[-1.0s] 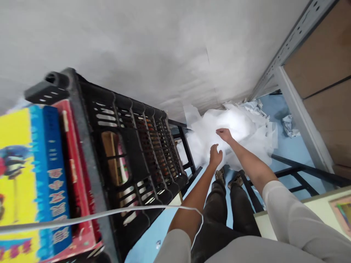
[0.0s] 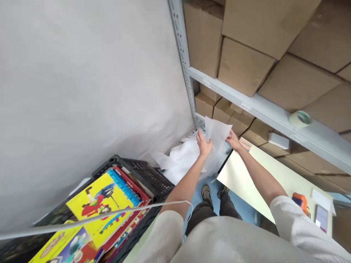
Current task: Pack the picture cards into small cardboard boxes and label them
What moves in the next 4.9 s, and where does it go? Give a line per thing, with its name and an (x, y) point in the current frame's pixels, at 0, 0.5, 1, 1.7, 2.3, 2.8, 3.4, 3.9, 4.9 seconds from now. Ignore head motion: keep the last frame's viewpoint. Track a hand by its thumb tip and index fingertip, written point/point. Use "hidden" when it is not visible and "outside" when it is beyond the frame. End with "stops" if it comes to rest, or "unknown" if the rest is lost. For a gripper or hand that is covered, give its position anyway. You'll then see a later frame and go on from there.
white foam wrapping sheet: (216, 139) (256, 141) (255, 169) (250, 175) (241, 168) (234, 166) (236, 166) (247, 171) (250, 175)
pack of picture cards: (245, 145) (245, 145) (245, 145) (245, 145) (245, 145) (242, 149) (247, 147) (259, 177) (254, 173)
left hand: (210, 140)/(202, 129) (248, 155)/(252, 154) (259, 186)/(260, 184) (235, 174)/(237, 169) (234, 180)/(240, 165) (234, 184)/(240, 169) (234, 180)/(240, 169) (246, 181)/(251, 171) (251, 190)/(256, 182)
right hand: (222, 139)/(223, 129) (270, 148)/(265, 146) (262, 181)/(259, 175) (259, 184)/(260, 177) (252, 166)/(251, 164) (240, 152)/(247, 153) (249, 152)/(252, 153) (260, 184)/(262, 186) (266, 190)/(265, 190)

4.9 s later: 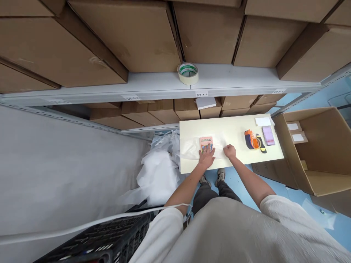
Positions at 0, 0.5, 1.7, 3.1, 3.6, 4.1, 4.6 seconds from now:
white foam wrapping sheet: (204, 149) (197, 147) (208, 145) (201, 147) (202, 148) stops
pack of picture cards: (206, 145) (205, 143) (227, 143) (214, 143) (216, 143) (215, 145) (219, 143)
left hand: (214, 158)/(215, 148) (200, 146)/(203, 142) (207, 153)/(208, 152) (213, 143)/(215, 143) (203, 151)/(206, 146) (195, 161)/(197, 155) (193, 161)/(197, 153)
right hand: (225, 148)/(225, 149) (208, 152)/(206, 151) (233, 144)/(233, 143) (216, 149)/(213, 146) (216, 150)/(215, 146) (217, 147)/(220, 142) (222, 145)/(224, 141)

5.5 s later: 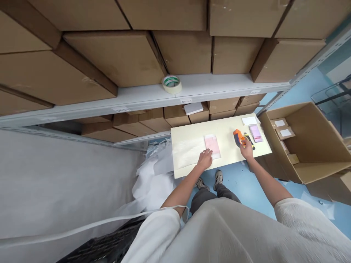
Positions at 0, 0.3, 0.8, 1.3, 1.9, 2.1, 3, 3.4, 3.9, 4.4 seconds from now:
black and yellow utility knife: (250, 141) (249, 140) (250, 136) (228, 142) (207, 145) (204, 144) (200, 149) (201, 157) (202, 164) (204, 169)
left hand: (210, 158)/(212, 152) (222, 156)/(224, 151) (222, 156)/(223, 152) (214, 155)/(216, 151) (194, 156)/(196, 150) (195, 152)/(197, 145) (195, 154)/(195, 143) (196, 154)/(195, 143) (194, 154)/(194, 150) (197, 163)/(196, 152)
right hand: (242, 145)/(241, 142) (250, 146)/(250, 143) (251, 142)/(251, 139) (231, 143)/(228, 142) (209, 146)/(209, 149) (204, 146)/(205, 147) (199, 153)/(202, 152) (200, 162)/(203, 161) (202, 170)/(205, 169) (205, 176)/(207, 175)

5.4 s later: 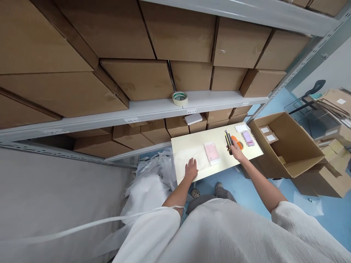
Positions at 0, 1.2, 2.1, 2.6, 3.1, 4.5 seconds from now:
white foam wrapping sheet: (202, 156) (204, 155) (206, 154) (206, 152) stops
black and yellow utility knife: (229, 141) (229, 96) stops
white foam offcut: hidden hidden (188, 168) (186, 169) (183, 167) (147, 191)
left hand: (196, 170)/(196, 159) (195, 165)/(195, 158) (196, 156)/(193, 149) (194, 157)/(189, 150) (189, 157)/(187, 149) (151, 197)/(140, 192)
right hand: (229, 144)/(228, 142) (224, 105)/(220, 104) (201, 155)/(198, 148) (201, 155)/(199, 147) (201, 156)/(197, 148) (167, 179)/(162, 178)

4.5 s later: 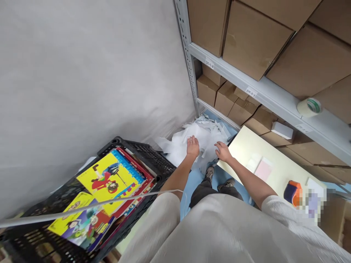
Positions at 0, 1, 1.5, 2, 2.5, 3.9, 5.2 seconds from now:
white foam wrapping sheet: (261, 168) (261, 168) (262, 171) (263, 171) (253, 164) (242, 139) (247, 144)
pack of picture cards: (264, 170) (264, 170) (263, 170) (263, 169) (253, 163) (243, 137) (247, 144)
left hand: (199, 148)/(197, 138) (221, 148)/(225, 141) (256, 169)/(261, 168) (258, 172)/(260, 171) (249, 155)/(248, 156) (235, 150)/(239, 144) (245, 180)/(247, 170)
right hand: (216, 150)/(214, 145) (236, 153)/(234, 148) (264, 173)/(263, 168) (268, 173)/(268, 171) (258, 169)/(257, 167) (245, 143)/(245, 142) (254, 176)/(251, 172)

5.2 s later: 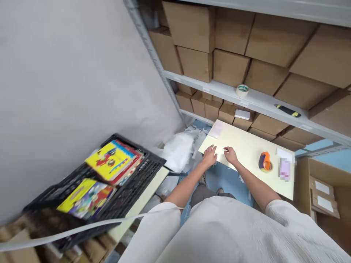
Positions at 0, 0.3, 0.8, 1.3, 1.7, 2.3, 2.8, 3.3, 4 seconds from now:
flattened cardboard box with white labels: hidden outside outside outside outside outside outside (116, 183) (228, 152)
left hand: (216, 155)/(217, 147) (193, 164)/(192, 154) (81, 255)/(73, 240) outside outside outside outside (81, 234)/(79, 219) (210, 162)/(210, 154)
right hand: (225, 152)/(223, 150) (202, 156)/(199, 154) (99, 230)/(91, 230) outside outside outside outside/(29, 260) (150, 182)/(153, 173) (247, 164)/(247, 158)

